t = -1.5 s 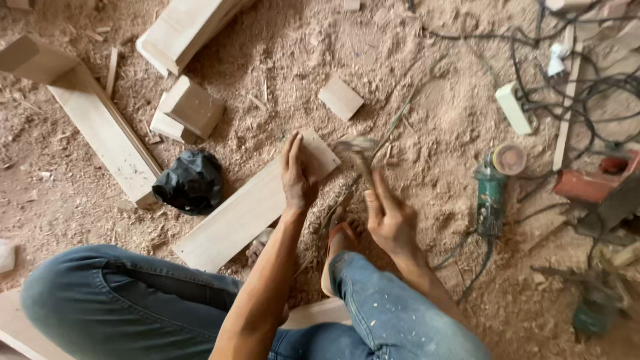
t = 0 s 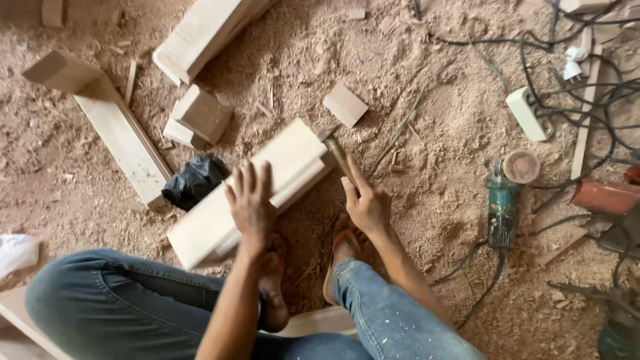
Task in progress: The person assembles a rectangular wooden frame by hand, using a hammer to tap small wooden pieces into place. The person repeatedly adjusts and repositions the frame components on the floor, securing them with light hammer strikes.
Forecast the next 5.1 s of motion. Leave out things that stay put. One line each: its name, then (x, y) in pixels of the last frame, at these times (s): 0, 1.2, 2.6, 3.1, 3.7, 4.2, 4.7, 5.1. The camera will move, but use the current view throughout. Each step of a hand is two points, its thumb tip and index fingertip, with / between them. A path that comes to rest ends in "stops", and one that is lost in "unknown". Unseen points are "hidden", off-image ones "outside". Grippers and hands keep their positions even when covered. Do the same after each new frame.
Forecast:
hammer with wooden handle: (342, 162) (360, 190) (420, 189) (579, 303) (329, 204) (336, 217) (331, 197) (465, 188)
rectangular wooden frame: (252, 196) (260, 189) (283, 147) (276, 140) (262, 150) (269, 156) (278, 151) (316, 159)
left hand: (255, 187)/(264, 161) (244, 171)/(257, 151) (307, 195)/(305, 180) (297, 189)/(298, 180) (296, 196)/(295, 179) (299, 196)/(298, 179) (308, 194)/(302, 173) (318, 194)/(325, 176)
right hand: (345, 181)/(353, 157) (349, 212)/(364, 196) (400, 210)/(400, 203) (374, 237)/(367, 199) (343, 245)/(314, 219) (352, 240)/(329, 204) (353, 224)/(340, 194) (444, 215)/(475, 178)

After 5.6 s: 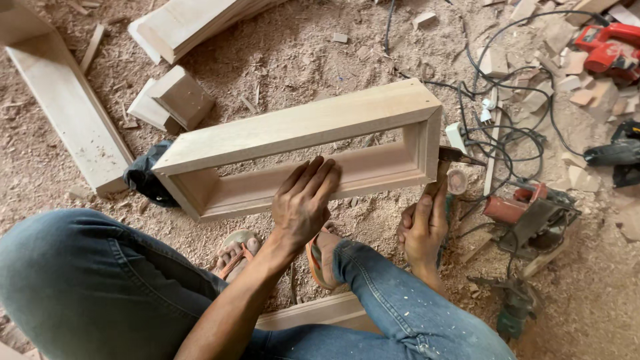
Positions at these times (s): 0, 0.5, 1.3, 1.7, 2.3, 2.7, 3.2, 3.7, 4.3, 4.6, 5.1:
hammer with wooden handle: (440, 177) (378, 173) (362, 178) (369, 180) (362, 177) (364, 179) (319, 131) (306, 129) (306, 141) (306, 139) (297, 148)
rectangular wooden frame: (305, 152) (262, 180) (244, 202) stops
left hand: (315, 182)/(336, 164) (271, 189)/(262, 175) (173, 174)/(175, 163) (173, 175)/(171, 177) (273, 143)/(272, 144) (285, 126)/(284, 126) (278, 138)/(283, 128) (278, 139)/(281, 129) (255, 144)/(252, 115) (257, 146)/(255, 115) (260, 139)/(257, 117)
right hand: (426, 198)/(443, 174) (374, 195)/(382, 172) (361, 202)/(366, 181) (365, 202)/(372, 181) (360, 200)/(367, 179) (361, 200)/(368, 179) (325, 152)/(327, 127) (315, 150)/(316, 125) (317, 160)/(304, 136) (314, 162)/(310, 139) (309, 166)/(308, 138)

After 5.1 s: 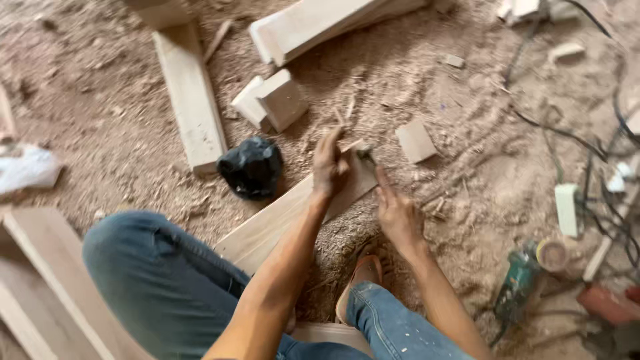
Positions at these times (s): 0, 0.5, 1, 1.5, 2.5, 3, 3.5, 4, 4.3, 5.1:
hammer with wooden handle: (373, 170) (370, 165) (368, 163) (374, 159) (413, 224) (414, 208) (419, 227) (399, 191) (393, 190) (407, 192)
rectangular wooden frame: (293, 212) (293, 212) (293, 212) (293, 212) (293, 212) (293, 212) (293, 212) (293, 212) (293, 212) (308, 202)
left hand: (338, 149)/(341, 127) (243, 179)/(242, 175) (241, 163)/(241, 169) (317, 170)/(322, 166) (395, 177)/(392, 173) (387, 175)/(386, 166) (389, 181)/(385, 164) (387, 184)/(368, 149) (377, 180)/(368, 148) (338, 209)/(336, 182)
right hand: (379, 191)/(387, 163) (375, 193)/(383, 162) (378, 196)/(385, 165) (386, 189)/(395, 161) (426, 245)/(439, 225) (428, 236)/(440, 215) (428, 238)/(439, 230) (407, 215)/(418, 190) (399, 215)/(414, 191) (417, 217)/(429, 194)

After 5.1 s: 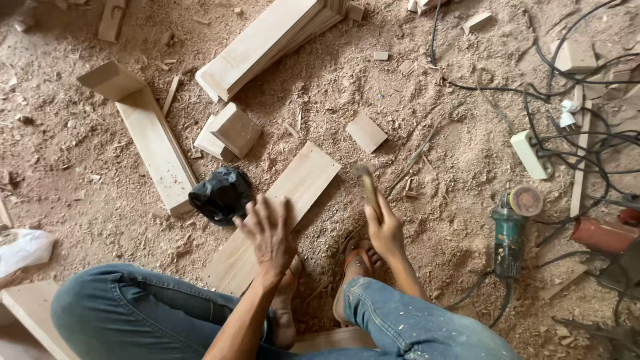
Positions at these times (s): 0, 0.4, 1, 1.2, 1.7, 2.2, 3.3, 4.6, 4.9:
hammer with wooden handle: (371, 192) (404, 249) (416, 242) (400, 250) stops
rectangular wooden frame: (272, 220) (297, 209) (290, 231) (275, 242) outside outside outside outside outside
L-shaped wooden piece: (265, 42) (265, 42) (265, 42) (265, 42) (265, 42) (265, 42) (265, 42) (286, 31) (297, 64)
left hand: (299, 219)/(285, 193) (274, 226)/(268, 176) (271, 257)/(251, 196) (262, 269)/(235, 207) outside/(21, 349) outside outside (291, 96)/(267, 84) (338, 182)/(310, 129)
right hand: (368, 206)/(374, 183) (394, 263)/(402, 260) (400, 256)/(403, 255) (410, 266)/(412, 262) (340, 323)/(343, 301) outside/(304, 335) (365, 338)/(357, 308) (408, 258)/(414, 225) (396, 235)/(417, 191)

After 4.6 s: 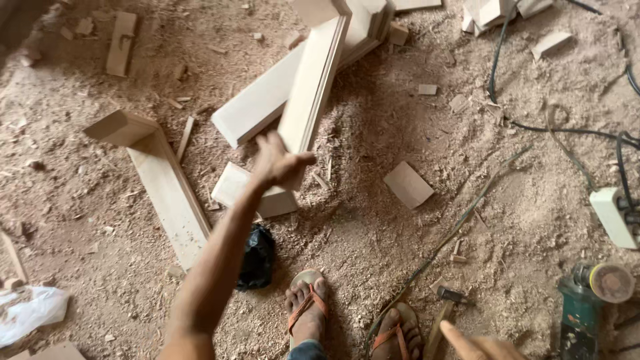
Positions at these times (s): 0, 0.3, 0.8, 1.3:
L-shaped wooden piece: (312, 85) (353, 148) (489, 217) (452, 234)
left hand: (315, 159)/(285, 140) (388, 323)/(345, 228) (196, 226)/(161, 227) (187, 224)/(137, 231)
right hand: outside/(456, 319) outside/(474, 300) (501, 351)/(513, 313) (498, 356)/(516, 322)

